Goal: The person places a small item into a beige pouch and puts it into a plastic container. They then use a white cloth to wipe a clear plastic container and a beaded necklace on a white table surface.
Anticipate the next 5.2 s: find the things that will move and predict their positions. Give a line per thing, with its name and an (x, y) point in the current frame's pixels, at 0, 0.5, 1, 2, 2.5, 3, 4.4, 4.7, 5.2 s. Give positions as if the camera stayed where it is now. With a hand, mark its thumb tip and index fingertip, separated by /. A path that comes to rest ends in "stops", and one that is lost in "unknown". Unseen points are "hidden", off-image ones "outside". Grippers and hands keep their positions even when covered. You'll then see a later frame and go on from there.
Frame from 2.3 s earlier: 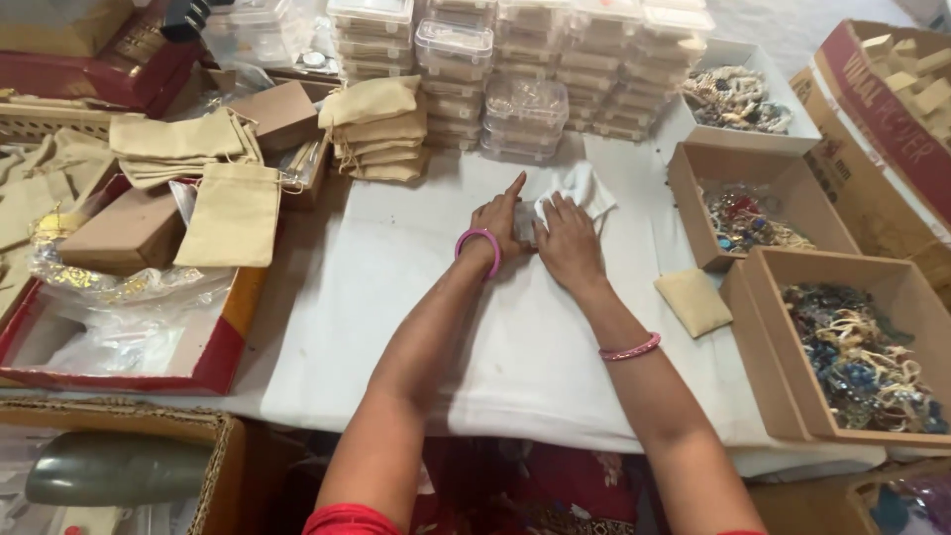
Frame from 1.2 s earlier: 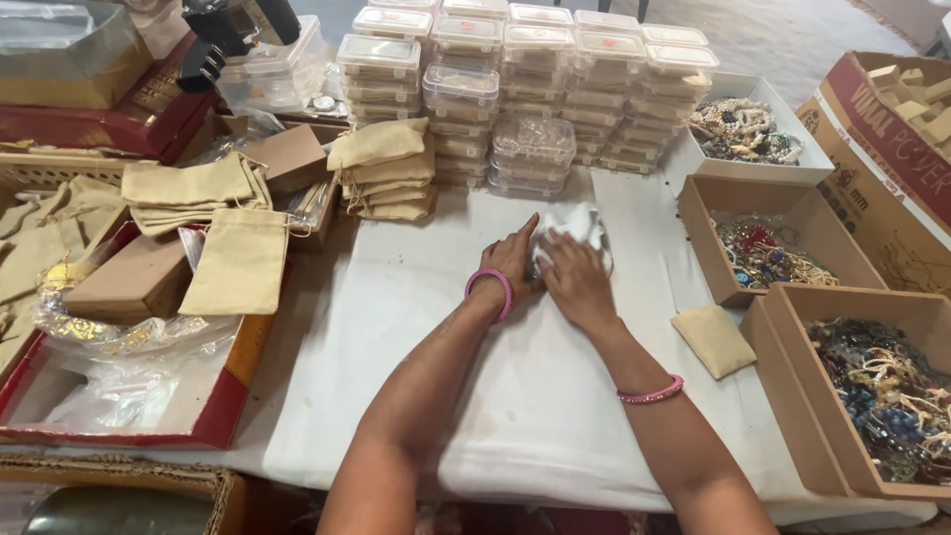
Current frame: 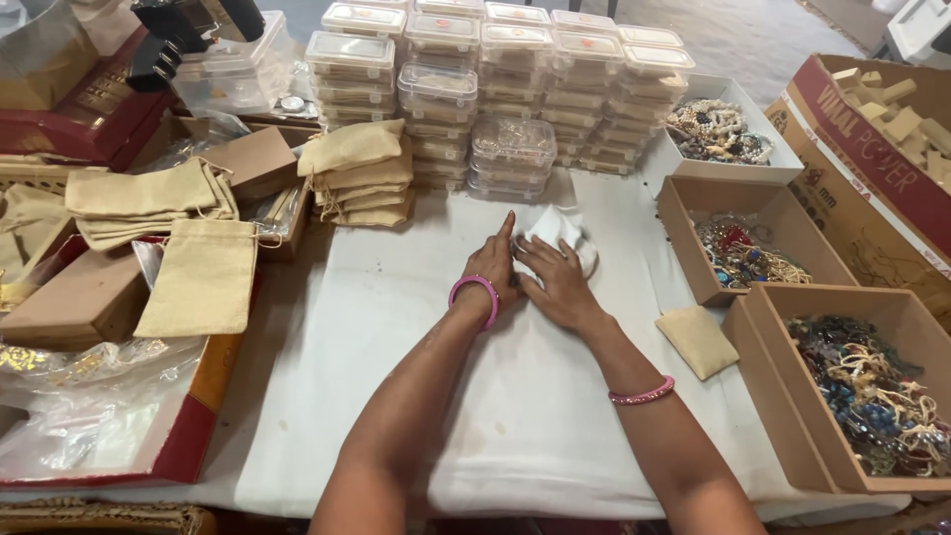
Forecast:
white wiping cloth: (562, 235) (572, 232) (580, 254) (586, 236) (573, 236) (581, 259) (569, 215) (532, 242) (543, 225)
clear plastic container with red-dot hinged lid: hidden (530, 263) (538, 255) (547, 261) hidden hidden (540, 257) (495, 250) (514, 274)
left hand: (522, 288)/(508, 211) (533, 294)/(513, 213) (523, 291)/(514, 215) (539, 295)/(521, 214) (530, 290)/(517, 212) (518, 283)/(514, 213) (531, 274)/(525, 226) (472, 220)/(486, 224) (484, 218)/(517, 227)
right hand: (522, 280)/(516, 251) (539, 256)/(548, 241) (532, 281)/(543, 282) (558, 247)/(567, 239) (526, 265)/(525, 247) (523, 274)/(533, 272) (557, 243)/(577, 229) (528, 269)/(527, 252) (515, 265)/(531, 218)

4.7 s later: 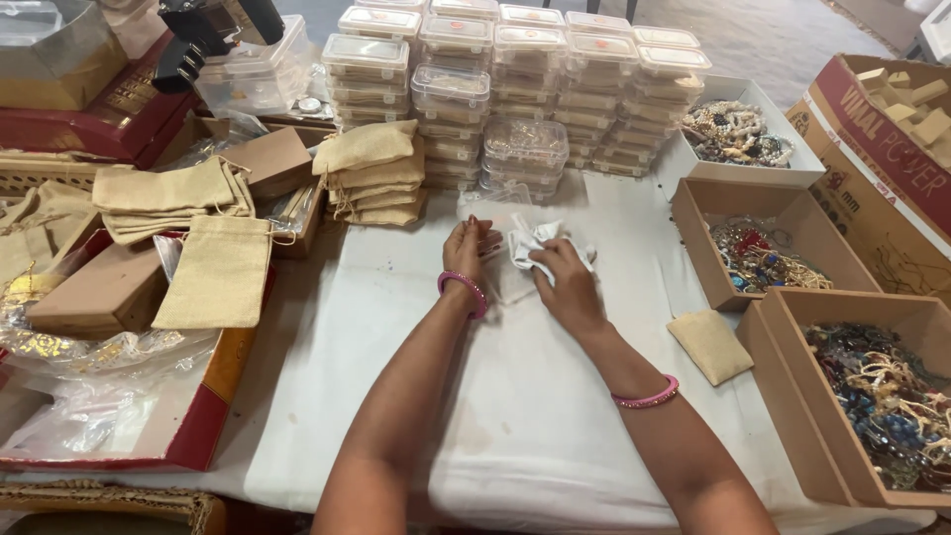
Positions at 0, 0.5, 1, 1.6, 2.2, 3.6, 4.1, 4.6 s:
white wiping cloth: (541, 242) (551, 226) (537, 226) (544, 239) (543, 244) (534, 251) (543, 248) (538, 237)
clear plastic container with red-dot hinged lid: (504, 250) (523, 275) (516, 278) (509, 276) (510, 235) (515, 278) (507, 250) (520, 274)
left hand: (481, 220)/(496, 224) (493, 218)/(527, 228) (488, 214)/(522, 214) (488, 214)/(523, 220) (486, 213)/(519, 212) (482, 210)/(524, 219) stops
right hand: (536, 270)/(535, 253) (523, 265)/(540, 219) (510, 274)/(514, 229) (507, 283)/(502, 250) (505, 289)/(502, 268) (534, 283)/(515, 265) (507, 281)/(504, 260) (541, 263)/(540, 236)

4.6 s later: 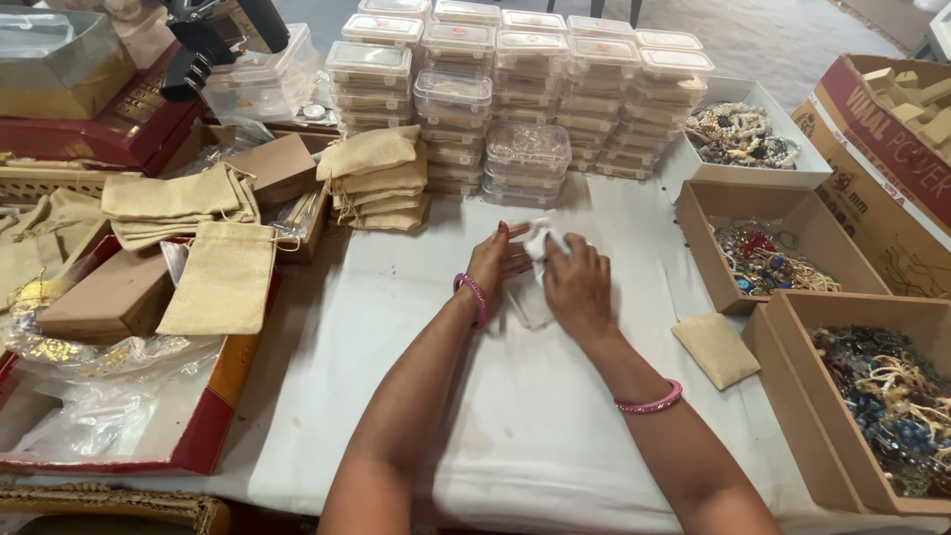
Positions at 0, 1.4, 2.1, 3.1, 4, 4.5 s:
clear plastic container with red-dot hinged lid: (526, 279) (531, 279) (512, 256) (526, 233) (522, 224) (521, 221)
left hand: (502, 223)/(529, 225) (515, 233)/(538, 231) (485, 222)/(502, 215) (503, 227)/(525, 232) (523, 240)/(521, 225) (520, 238)/(541, 229)
right hand: (546, 268)/(546, 241) (550, 262)/(555, 237) (548, 266)/(550, 256) (515, 292)/(511, 272) (531, 264)/(534, 256) (537, 270)/(540, 254)

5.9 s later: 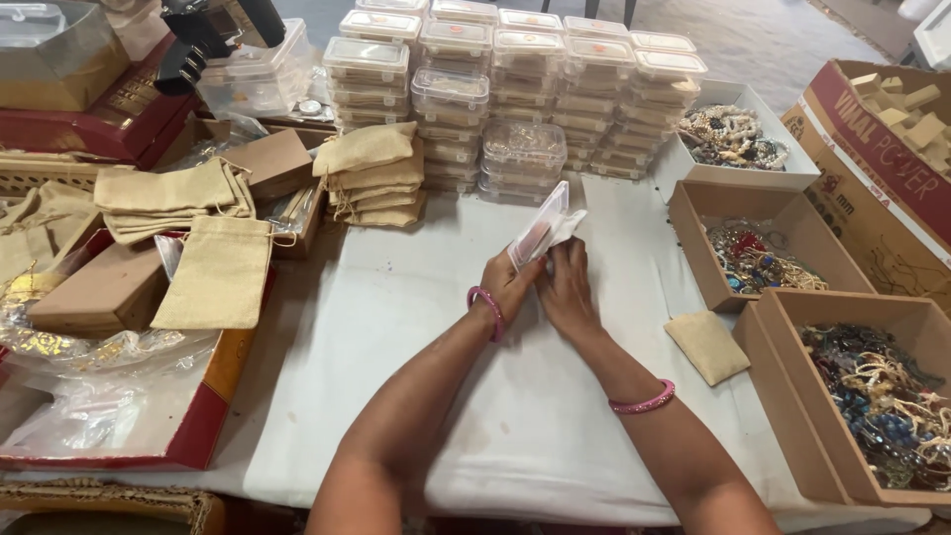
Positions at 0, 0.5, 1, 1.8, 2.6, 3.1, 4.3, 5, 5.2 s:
white wiping cloth: (565, 229) (543, 266) (599, 222) (525, 238) (561, 233) (563, 230) (543, 245) (544, 251) (558, 226)
clear plastic container with red-dot hinged lid: (539, 233) (513, 225) (542, 236) (482, 217) (535, 257) (535, 255) (516, 226) (524, 226) (526, 232)
left hand: (538, 257)/(541, 232) (516, 247)/(511, 215) (531, 250)/(490, 208) (473, 231)/(507, 213) (552, 299)/(556, 245) (547, 308)/(555, 250) (542, 286)/(527, 217) (544, 285)/(540, 228) (544, 281)/(534, 228)
right hand: (536, 266)/(551, 232) (558, 253)/(551, 254) (574, 241)/(596, 228) (499, 300)/(514, 247) (559, 275)/(550, 238) (548, 271)/(554, 236) (544, 280)/(533, 267) (551, 278)/(540, 264) (562, 258)/(559, 241)

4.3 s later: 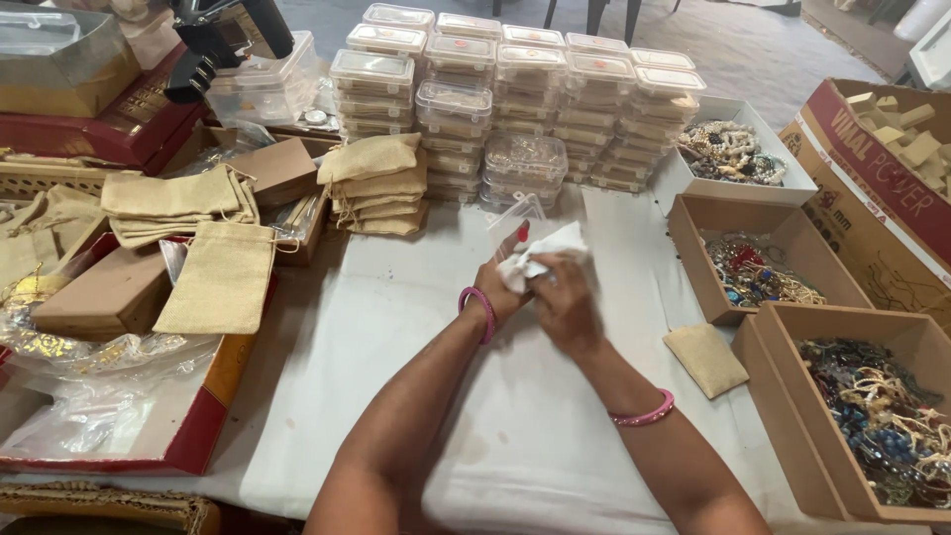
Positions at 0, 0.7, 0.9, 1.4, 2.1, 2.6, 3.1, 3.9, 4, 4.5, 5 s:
white wiping cloth: (544, 251) (544, 257) (558, 233) (546, 244) (567, 236) (536, 256) (555, 281) (558, 233) (555, 234) (541, 246) (543, 247)
clear plastic container with red-dot hinged lid: (517, 232) (525, 232) (527, 238) (508, 234) (514, 238) (526, 239) (533, 237) (536, 245) (532, 231) (534, 227) (548, 230)
left hand: (542, 291)/(528, 224) (544, 291)/(541, 235) (544, 287)/(535, 235) (519, 257)/(513, 223) (530, 262)/(517, 225) (528, 258)/(519, 222) (532, 255)/(538, 235) (535, 274)/(535, 236) (532, 274)/(533, 237) (526, 274)/(527, 236) (529, 281)/(532, 247)
right hand: (545, 285)/(533, 272) (551, 283)/(541, 270) (562, 264)/(560, 247) (543, 277)/(539, 260) (558, 253)/(564, 242) (524, 295)/(523, 268) (531, 285)/(531, 270) (559, 261)/(557, 247) (546, 272)/(543, 254) (515, 303)/(523, 263) (514, 309)/(526, 262)

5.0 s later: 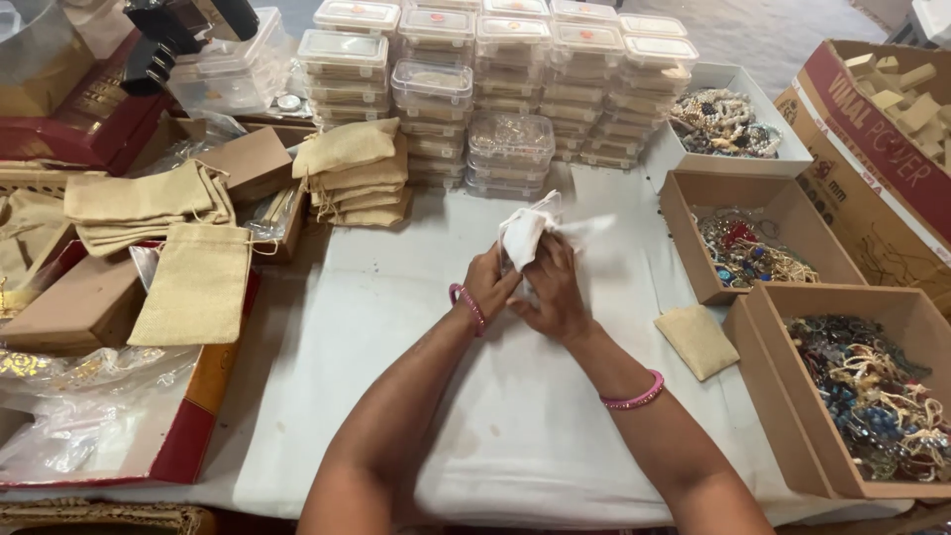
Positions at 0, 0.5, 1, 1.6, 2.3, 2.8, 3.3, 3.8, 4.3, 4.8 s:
white wiping cloth: (532, 232) (525, 238) (533, 224) (540, 226) (546, 233) (559, 213) (535, 245) (516, 305) (583, 195) (576, 253)
clear plastic container with red-dot hinged lid: (538, 213) (529, 214) (528, 212) (522, 207) (528, 234) (531, 234) (507, 228) (519, 234) (498, 255) (503, 243)
small filled beige pouch: (697, 342) (697, 342) (697, 342) (697, 342) (697, 342) (697, 342) (697, 342) (697, 342) (697, 342) (676, 328)
left hand: (520, 266)/(522, 231) (517, 258)/(522, 222) (524, 281)/(525, 229) (516, 276)/(519, 223) (512, 269)/(519, 217) (529, 259)/(527, 224) (479, 226)/(500, 209) (503, 238)/(512, 216) (498, 236)/(447, 196) (554, 286)/(561, 264)
right hand: (505, 297)/(515, 248) (511, 297)/(512, 266) (518, 272)/(521, 259) (514, 272)/(516, 239) (550, 259)/(544, 245) (536, 254)/(543, 222) (524, 277)/(521, 271) (518, 285)/(506, 273) (575, 244)/(588, 217) (673, 334)/(698, 312)

